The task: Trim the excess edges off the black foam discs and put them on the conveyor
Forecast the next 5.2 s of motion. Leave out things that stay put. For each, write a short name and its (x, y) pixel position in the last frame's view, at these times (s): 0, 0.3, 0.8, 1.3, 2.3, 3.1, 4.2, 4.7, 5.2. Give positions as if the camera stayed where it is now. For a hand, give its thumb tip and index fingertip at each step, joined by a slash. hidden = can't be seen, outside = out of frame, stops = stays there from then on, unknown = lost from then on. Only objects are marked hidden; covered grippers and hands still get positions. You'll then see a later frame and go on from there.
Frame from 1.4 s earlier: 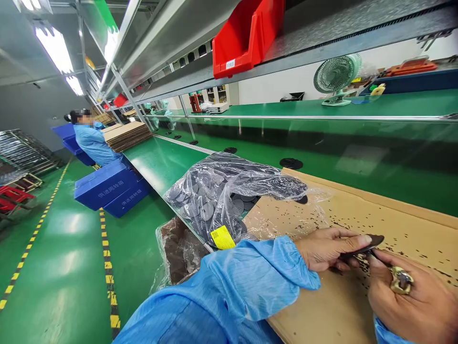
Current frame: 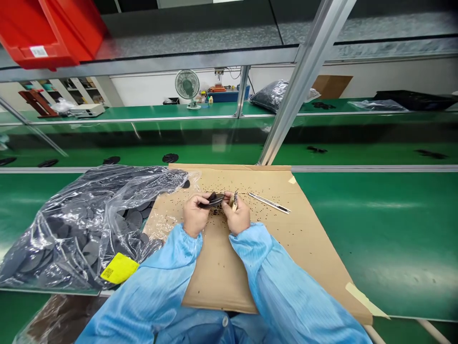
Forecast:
small cutters with cream handles: (235, 202) (233, 202) (232, 203) (244, 197) (231, 203) (222, 203) stops
black oval disc piece: (213, 201) (214, 201) (211, 200) (199, 187) (192, 160) stops
left hand: (213, 203)/(207, 203) (213, 204)/(206, 205) (213, 203)/(203, 202) (208, 186)/(203, 181) (227, 202)/(223, 195) stops
right hand: (223, 202)/(223, 194) (223, 203)/(222, 196) (222, 204)/(222, 197) (234, 196)/(237, 189) (225, 204)/(222, 197) (222, 206)/(219, 208) (220, 209)/(214, 205) (220, 209)/(214, 205) (220, 207)/(217, 207)

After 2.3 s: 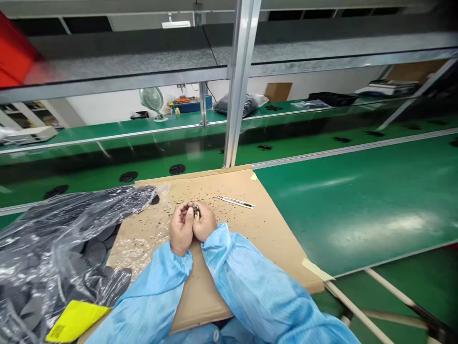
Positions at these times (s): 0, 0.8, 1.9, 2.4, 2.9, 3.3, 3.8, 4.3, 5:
small cutters with cream handles: (196, 211) (189, 213) (186, 215) (186, 215) (186, 215) (185, 215) (185, 215) (185, 215) (201, 165)
right hand: (191, 213)/(187, 207) (188, 216)/(186, 218) (187, 219)/(181, 216) (187, 219)/(181, 216) (187, 218)/(184, 218) (187, 218)/(184, 217) (186, 217)/(184, 218) (187, 218)/(184, 218) (203, 169)/(203, 166)

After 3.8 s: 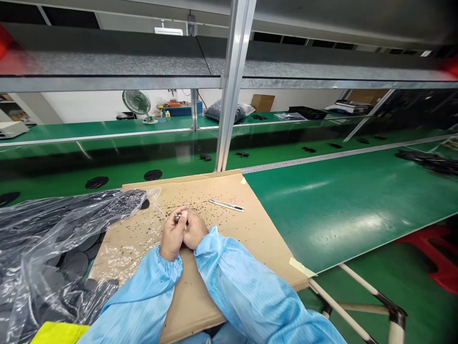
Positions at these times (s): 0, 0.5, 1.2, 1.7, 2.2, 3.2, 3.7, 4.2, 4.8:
small cutters with cream handles: (177, 218) (177, 218) (194, 168) (197, 161) (197, 173) (197, 221) (202, 216) stops
black oval disc piece: (205, 158) (205, 158) (205, 158) hidden hidden (177, 212) stops
right hand: (179, 220)/(177, 221) (180, 221)/(177, 221) (196, 172)/(195, 169) (196, 167)/(198, 166) unknown

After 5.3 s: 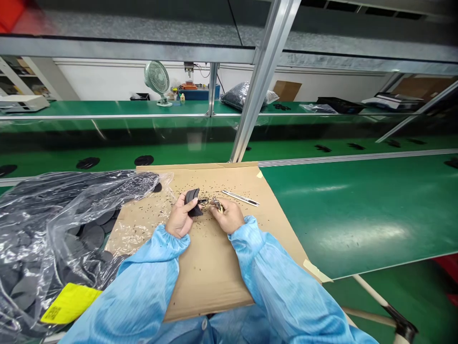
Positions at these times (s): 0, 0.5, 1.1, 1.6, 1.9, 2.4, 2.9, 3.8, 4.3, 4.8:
small cutters with cream handles: (218, 205) (218, 207) (208, 212) (204, 216) (203, 216) (204, 216) (213, 207) (141, 211) (171, 199) (202, 187)
black oval disc piece: (192, 202) (195, 197) (190, 204) (194, 210) (195, 211) (195, 212) (187, 206) hidden hidden (187, 196)
thin black foam disc: hidden hidden hidden hidden hidden hidden hidden hidden (94, 217) (188, 184)
left hand: (199, 200)/(193, 191) (195, 196)/(191, 191) (194, 196)/(195, 193) (200, 199)/(199, 198) (199, 200)/(198, 198) (200, 201)/(199, 198) (192, 200)/(195, 195) unknown
right hand: (213, 206)/(211, 208) (213, 207)/(209, 205) (208, 215)/(203, 208) (206, 219)/(202, 214) (207, 220)/(203, 216) (208, 221)/(204, 218) (212, 208)/(207, 200) (138, 213)/(133, 210) (102, 214)/(102, 212) (187, 187)/(192, 177)

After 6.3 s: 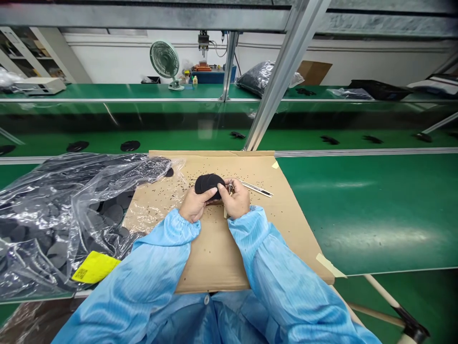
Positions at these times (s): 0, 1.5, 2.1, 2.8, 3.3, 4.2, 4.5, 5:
small cutters with cream handles: (228, 194) (230, 195) (225, 196) (219, 197) (222, 197) (227, 198) (226, 197) (227, 184)
black oval disc piece: (208, 194) (209, 194) (208, 195) (203, 192) (205, 190) (212, 190) (211, 191) (189, 169)
thin black foam disc: (210, 184) (208, 187) (208, 186) (205, 187) (207, 187) (212, 186) (211, 186) (189, 166)
left hand: (217, 189)/(214, 181) (215, 190)/(213, 184) (212, 186)/(209, 180) (205, 179)/(210, 185) (207, 180)/(213, 186) (215, 187)/(212, 180) (215, 187)/(213, 180) (197, 165)/(194, 157)
right hand: (220, 185)/(222, 184) (216, 189)/(220, 188) (214, 187)/(216, 184) (212, 194)/(207, 190) unknown

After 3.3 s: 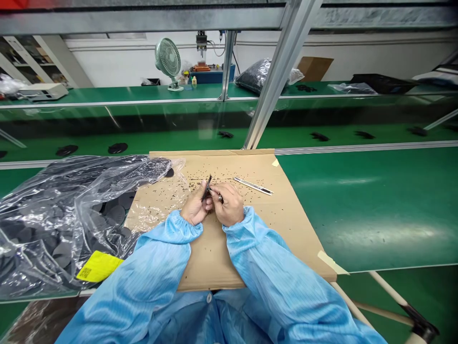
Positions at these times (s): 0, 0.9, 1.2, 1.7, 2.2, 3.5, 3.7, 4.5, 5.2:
small cutters with cream handles: (221, 196) (226, 197) (226, 196) (227, 183) (225, 179) (221, 187) (222, 189) (217, 188) (209, 189)
black oval disc piece: (206, 190) (213, 190) (212, 190) (190, 169) (162, 143) stops
thin black foam disc: (208, 186) (213, 185) (212, 186) (190, 166) (161, 143) stops
black oval disc piece: (225, 134) (225, 134) (225, 134) (225, 134) (225, 134) (225, 172) (225, 171) (181, 181) (190, 183)
left hand: (206, 179)/(212, 185) (215, 186)/(212, 179) (214, 186)/(213, 180) (196, 165)/(194, 157) (206, 138)/(203, 134) (207, 190)/(210, 183) (210, 194)/(211, 194) (190, 182)/(186, 177) (194, 185)/(192, 176)

